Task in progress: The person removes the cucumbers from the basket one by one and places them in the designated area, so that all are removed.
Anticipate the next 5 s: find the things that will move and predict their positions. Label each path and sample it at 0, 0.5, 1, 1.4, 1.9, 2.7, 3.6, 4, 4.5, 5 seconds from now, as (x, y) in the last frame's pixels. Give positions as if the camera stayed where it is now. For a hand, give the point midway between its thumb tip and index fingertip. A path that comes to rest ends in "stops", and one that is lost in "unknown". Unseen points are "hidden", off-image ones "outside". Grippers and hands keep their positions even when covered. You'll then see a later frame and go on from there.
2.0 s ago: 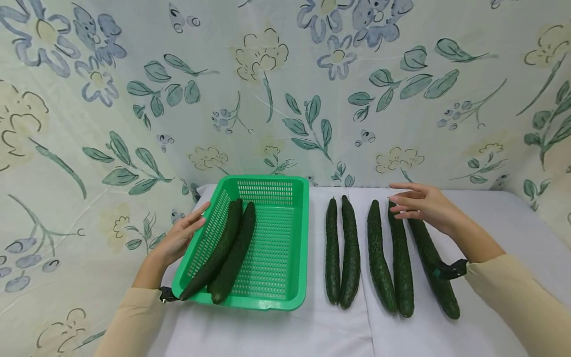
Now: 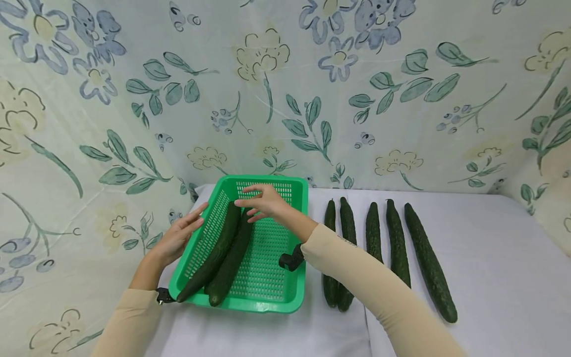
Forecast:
curved dark green cucumber: (215, 255) (215, 255) (215, 255) (216, 254) (216, 254) (219, 251) (219, 243) (226, 234) (250, 224) (275, 219)
right hand: (242, 197) (232, 212) (225, 219) (224, 222) (225, 223) (224, 219) (227, 209) (235, 200) (260, 190) (283, 187)

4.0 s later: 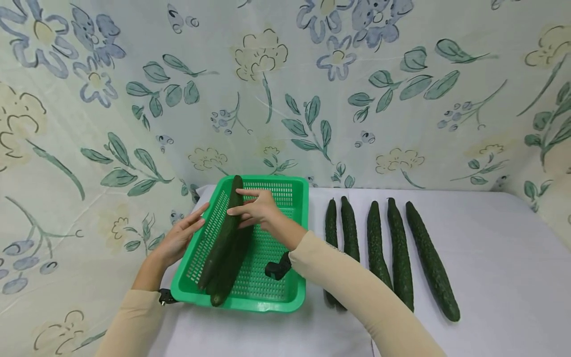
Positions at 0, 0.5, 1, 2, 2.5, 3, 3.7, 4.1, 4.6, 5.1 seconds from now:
curved dark green cucumber: (227, 234) (250, 224) (276, 219) (351, 221) (387, 227) (418, 240) (443, 244) (452, 250) (460, 256) (470, 261)
right hand: (235, 200) (259, 190) (283, 187) (354, 189) (391, 193) (418, 204) (446, 212) (455, 218) (463, 223) (468, 226)

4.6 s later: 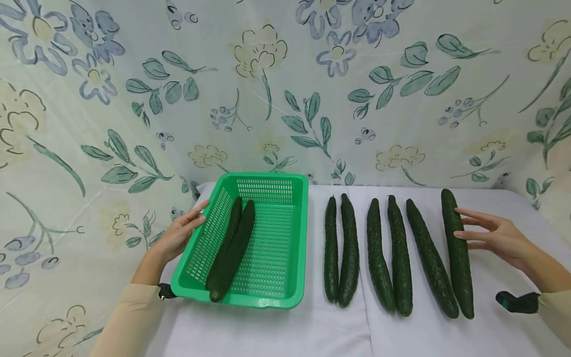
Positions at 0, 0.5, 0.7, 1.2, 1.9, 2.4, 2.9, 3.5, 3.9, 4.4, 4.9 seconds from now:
curved dark green cucumber: (459, 253) (468, 258) (469, 260) (465, 259) (462, 261) (460, 261) (454, 264) stops
right hand: (463, 220) (468, 224) (466, 226) (459, 225) (452, 227) (449, 228) (458, 220) (438, 195) (398, 185) (359, 175) (327, 173)

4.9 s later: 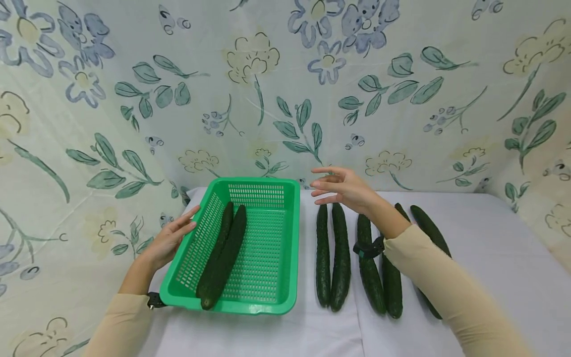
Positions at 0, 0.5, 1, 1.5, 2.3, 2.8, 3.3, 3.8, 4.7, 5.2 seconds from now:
thick dark green cucumber: (227, 258) (227, 258) (227, 258) (227, 258) (227, 258) (226, 257) (226, 257) (227, 257) (231, 250) (238, 245)
right hand: (318, 177) (288, 181) (262, 187) (247, 199) (235, 222) (232, 231) (231, 233) (233, 233) (237, 219) (243, 211)

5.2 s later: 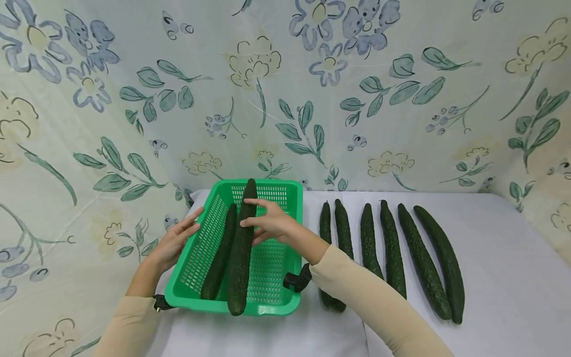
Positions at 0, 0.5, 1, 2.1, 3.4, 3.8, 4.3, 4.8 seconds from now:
thick dark green cucumber: (242, 246) (262, 244) (282, 244) (324, 240) (374, 239) (394, 237) (422, 238) (445, 248)
right hand: (246, 212) (264, 206) (284, 206) (325, 204) (375, 204) (396, 203) (425, 205) (447, 212)

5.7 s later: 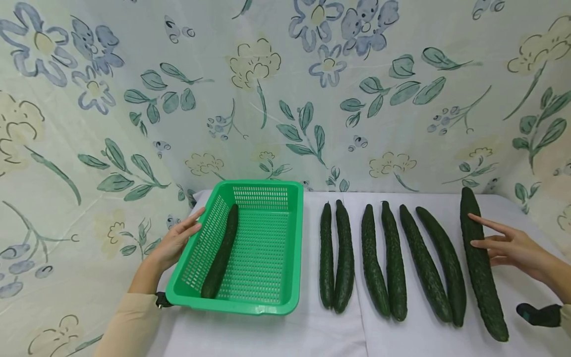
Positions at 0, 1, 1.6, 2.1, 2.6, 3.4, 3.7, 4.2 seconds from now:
right hand: (480, 225) (476, 228) (468, 229) (467, 230) (468, 232) (457, 209) (434, 200) (386, 190)

